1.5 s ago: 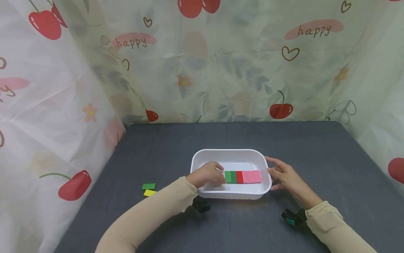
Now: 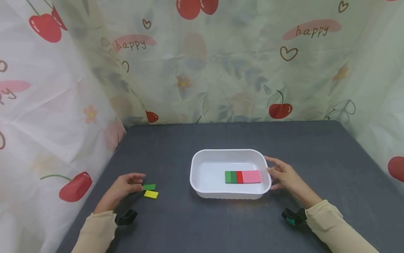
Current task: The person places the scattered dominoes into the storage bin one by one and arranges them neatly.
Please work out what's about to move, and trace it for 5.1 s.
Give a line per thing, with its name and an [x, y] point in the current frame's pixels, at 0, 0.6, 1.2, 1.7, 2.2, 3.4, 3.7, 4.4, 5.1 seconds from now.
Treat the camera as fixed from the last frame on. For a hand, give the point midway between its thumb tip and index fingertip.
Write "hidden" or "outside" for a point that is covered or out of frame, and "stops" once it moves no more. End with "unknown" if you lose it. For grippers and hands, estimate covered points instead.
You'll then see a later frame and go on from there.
green domino: [149, 187] [149, 187] [151, 181] [151, 181] [153, 182] [155, 178] [161, 168] [198, 156] [220, 168]
left hand: [147, 180] [148, 187] [150, 184] [148, 186] [149, 183] [158, 177] [164, 167] [199, 156] [220, 169]

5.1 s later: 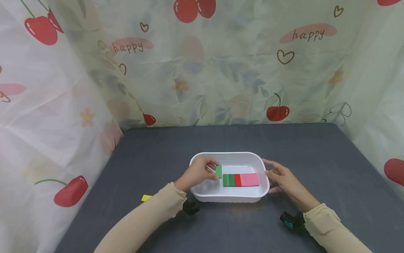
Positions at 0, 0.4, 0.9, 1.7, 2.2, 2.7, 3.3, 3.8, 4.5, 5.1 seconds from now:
green domino: [218, 171] [220, 176] [219, 178] stops
left hand: [218, 171] [219, 176] [218, 178] [218, 180] [218, 180] [217, 177] [216, 178] [218, 179] [218, 180] [208, 162]

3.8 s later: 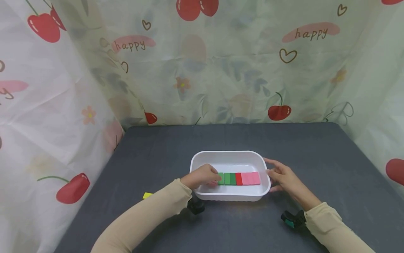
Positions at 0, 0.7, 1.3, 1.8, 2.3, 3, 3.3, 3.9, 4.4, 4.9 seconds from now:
yellow domino: [147, 195] [147, 195] [147, 195] [147, 195] [147, 195] [147, 195] [150, 198] [153, 193] [155, 194] [156, 196]
left hand: [219, 177] [219, 178] [210, 161] [176, 162] [158, 177] [154, 194] [154, 196] [157, 192] stops

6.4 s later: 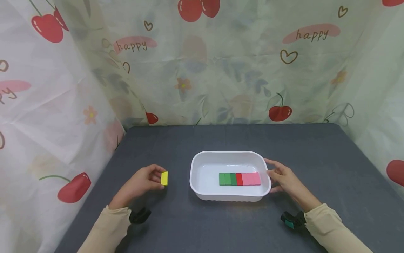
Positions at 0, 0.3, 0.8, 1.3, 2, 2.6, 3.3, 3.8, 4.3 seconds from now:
yellow domino: [164, 179] [176, 171] [200, 168] [217, 171] [220, 175] [217, 177] stops
left hand: [167, 178] [178, 171] [200, 168] [216, 171] [219, 175] [216, 177] stops

